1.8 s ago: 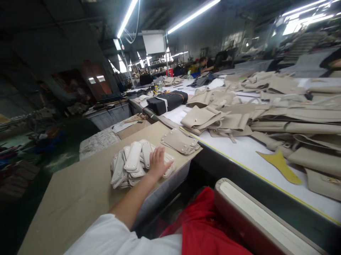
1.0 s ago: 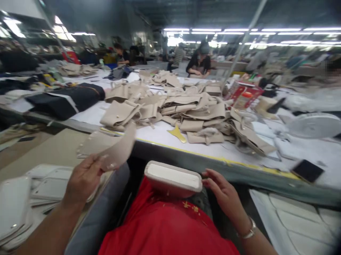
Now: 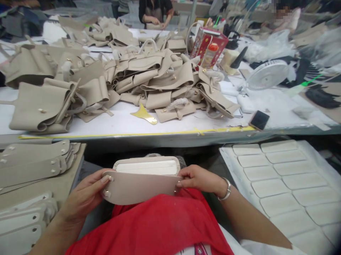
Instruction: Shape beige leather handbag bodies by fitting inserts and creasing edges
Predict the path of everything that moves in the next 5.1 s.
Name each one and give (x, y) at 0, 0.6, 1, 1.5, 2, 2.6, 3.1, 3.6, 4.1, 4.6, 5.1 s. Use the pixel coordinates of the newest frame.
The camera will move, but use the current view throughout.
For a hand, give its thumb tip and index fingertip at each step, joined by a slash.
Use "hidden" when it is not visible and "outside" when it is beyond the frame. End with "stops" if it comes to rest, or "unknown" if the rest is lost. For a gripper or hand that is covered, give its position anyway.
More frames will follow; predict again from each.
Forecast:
beige studded base panel: (141, 187) (145, 168) (148, 168) (147, 168) (148, 168) (146, 169) (147, 168) (147, 169) (141, 166) (138, 167) (138, 168)
beige leather handbag body: (147, 170) (149, 182) (149, 184) (149, 179) (150, 178) (147, 180) (147, 178) (146, 182) (140, 175) (137, 176) (137, 177)
left hand: (112, 177)/(115, 172) (118, 166)/(117, 164) (119, 164)/(115, 159) (176, 181)/(175, 158) (176, 181)/(175, 159) (176, 181)/(175, 159) (169, 179)/(165, 151) (112, 168)/(110, 175) (110, 167)/(109, 174) (110, 168)/(106, 174) (111, 169)/(105, 175)
right hand: (179, 186)/(178, 188) (177, 163)/(183, 168) (177, 164)/(183, 169) (178, 165)/(182, 169) (178, 165)/(183, 169) (177, 165)/(183, 170) (176, 166)/(183, 170) (174, 164)/(177, 159) (118, 183)/(118, 158) (114, 180)/(117, 162) (113, 181)/(117, 162)

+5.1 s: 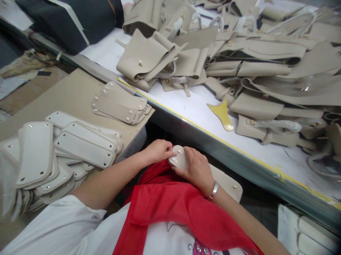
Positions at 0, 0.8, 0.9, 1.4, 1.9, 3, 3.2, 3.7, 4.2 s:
beige leather handbag body: (202, 183) (200, 187) (199, 188) (202, 191) stops
left hand: (177, 154)/(168, 155) (176, 157)/(177, 145) (180, 167)/(191, 146) (191, 186)/(205, 160) (179, 188)/(191, 169) (181, 160)/(182, 147) (183, 161)/(184, 150) (181, 159)/(181, 147) (174, 161)/(178, 146)
right hand: (174, 166)/(182, 150) (187, 167)/(192, 152) (191, 177)/(199, 157) (199, 195)/(207, 167) (224, 218)/(225, 190) (237, 195)/(232, 183) (214, 184)/(216, 169) (178, 169)/(190, 155) (172, 167)/(184, 153)

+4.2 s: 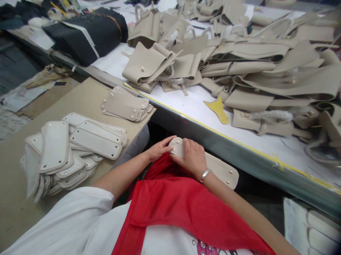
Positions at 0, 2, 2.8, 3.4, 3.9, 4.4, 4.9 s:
beige studded base panel: (204, 163) hidden hidden (154, 113) (108, 137) (175, 148) (191, 179)
beige leather handbag body: (201, 174) hidden hidden (183, 126) (137, 130) (175, 166) (180, 173)

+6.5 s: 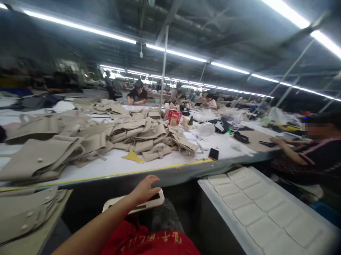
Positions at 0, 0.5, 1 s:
left hand: (158, 189)/(161, 182) (34, 243)/(41, 234) (102, 203)/(105, 199)

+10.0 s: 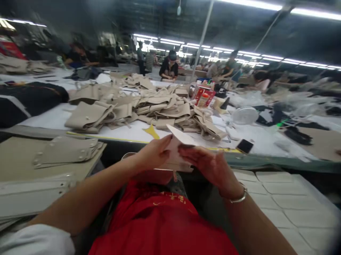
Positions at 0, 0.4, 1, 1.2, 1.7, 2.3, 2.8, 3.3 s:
beige leather handbag body: (152, 174) (152, 174) (152, 174) (152, 174) (152, 174) (148, 183) stops
white and beige oblong insert: (176, 147) (149, 141) (142, 138) (143, 142) (148, 153) (143, 162) (141, 161) (147, 163)
left hand: (170, 154)/(179, 143) (135, 146)/(145, 135) (129, 136)/(134, 133) (129, 139)/(135, 137) (127, 155)/(135, 151) (127, 161)/(123, 153) (147, 174)/(142, 169) (149, 181)/(157, 166)
right hand: (217, 149)/(184, 152) (156, 154)/(161, 128) (154, 149)/(154, 135) (156, 157)/(157, 137) (163, 162)/(161, 143) (154, 169)/(146, 157) (152, 163)/(149, 150) (168, 166)/(165, 164)

